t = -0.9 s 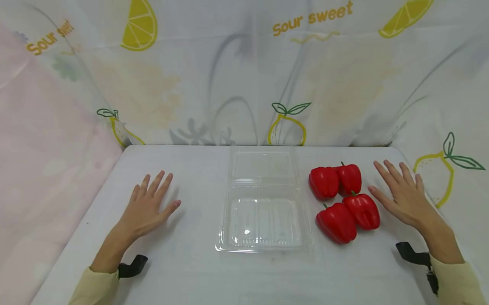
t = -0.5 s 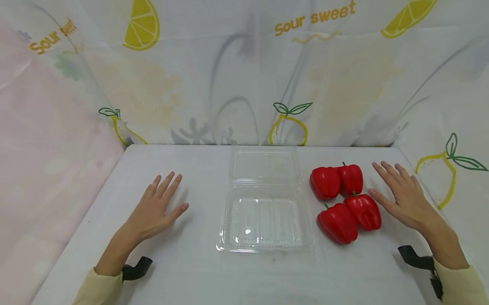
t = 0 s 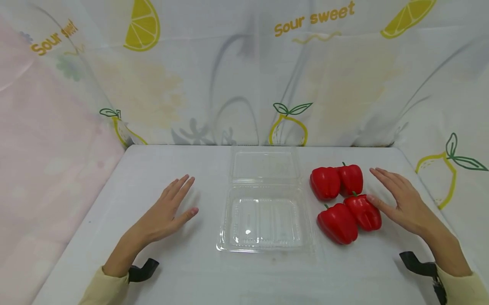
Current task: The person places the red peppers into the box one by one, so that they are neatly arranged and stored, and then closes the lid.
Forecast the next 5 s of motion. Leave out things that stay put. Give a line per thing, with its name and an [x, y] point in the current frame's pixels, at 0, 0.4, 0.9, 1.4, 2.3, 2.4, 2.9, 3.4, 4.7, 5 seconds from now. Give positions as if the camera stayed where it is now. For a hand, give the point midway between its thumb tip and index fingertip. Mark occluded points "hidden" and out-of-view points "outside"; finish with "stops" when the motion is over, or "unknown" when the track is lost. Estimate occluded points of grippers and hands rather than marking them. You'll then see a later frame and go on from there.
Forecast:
left hand: [190, 195] [199, 200] [209, 204] [214, 207] unknown
right hand: [367, 185] [363, 191] [360, 199] [360, 206] [361, 208] [361, 208] [368, 207] [371, 205] [370, 218] [374, 215]

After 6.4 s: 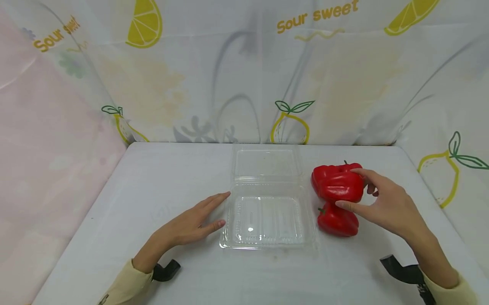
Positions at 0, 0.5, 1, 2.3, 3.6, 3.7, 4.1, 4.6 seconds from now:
red bell pepper: [342, 187] [312, 196] [289, 205] [252, 222] stops
right hand: [342, 190] [315, 197] [291, 208] [251, 225] [276, 210] [280, 208] [296, 204] [317, 208]

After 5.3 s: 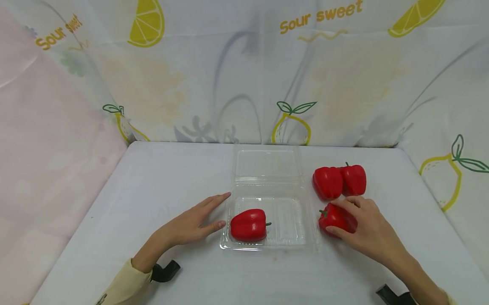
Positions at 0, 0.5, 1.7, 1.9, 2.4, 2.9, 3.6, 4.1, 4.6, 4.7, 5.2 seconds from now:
red bell pepper: [337, 219] [339, 221] [343, 225] [345, 225] [349, 224] [348, 223] [349, 224] [349, 224] [349, 224] [349, 223] [350, 217]
right hand: [327, 220] [331, 222] [339, 219] [340, 218] [346, 219] [350, 216] [351, 218] [348, 228] [348, 228] [348, 228] [350, 221]

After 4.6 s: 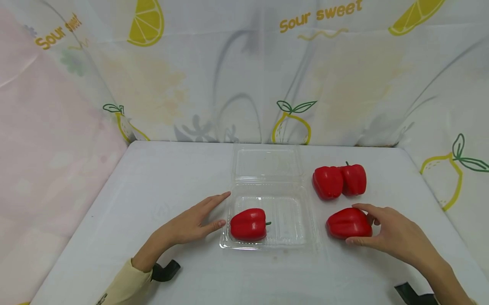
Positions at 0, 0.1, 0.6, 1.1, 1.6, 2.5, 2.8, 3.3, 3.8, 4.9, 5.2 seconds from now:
red bell pepper: [349, 224] [349, 223] [350, 216] [344, 209] [331, 203] [305, 207] [300, 208] [292, 213] [290, 218] [289, 223] [289, 223]
right hand: [348, 228] [347, 227] [350, 221] [346, 212] [332, 206] [305, 209] [299, 211] [291, 216] [289, 221] [287, 226] [287, 226]

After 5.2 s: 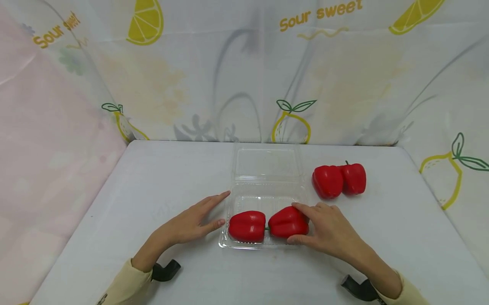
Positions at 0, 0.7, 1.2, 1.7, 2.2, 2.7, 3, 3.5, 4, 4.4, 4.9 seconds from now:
right hand: [287, 225] [287, 225] [293, 220] [308, 208] [326, 193] [338, 178] [343, 176] [348, 175] [350, 176] [354, 177] [358, 177]

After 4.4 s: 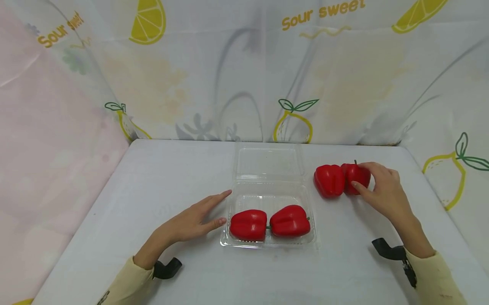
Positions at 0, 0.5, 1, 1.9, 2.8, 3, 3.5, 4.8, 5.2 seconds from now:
red bell pepper: [356, 178] [360, 179] [365, 182] [369, 184] [367, 186] [367, 185] [366, 181] [323, 178] [311, 179]
right hand: [356, 177] [360, 177] [365, 181] [370, 189] [370, 189] [370, 188] [368, 183] [326, 180] [314, 180]

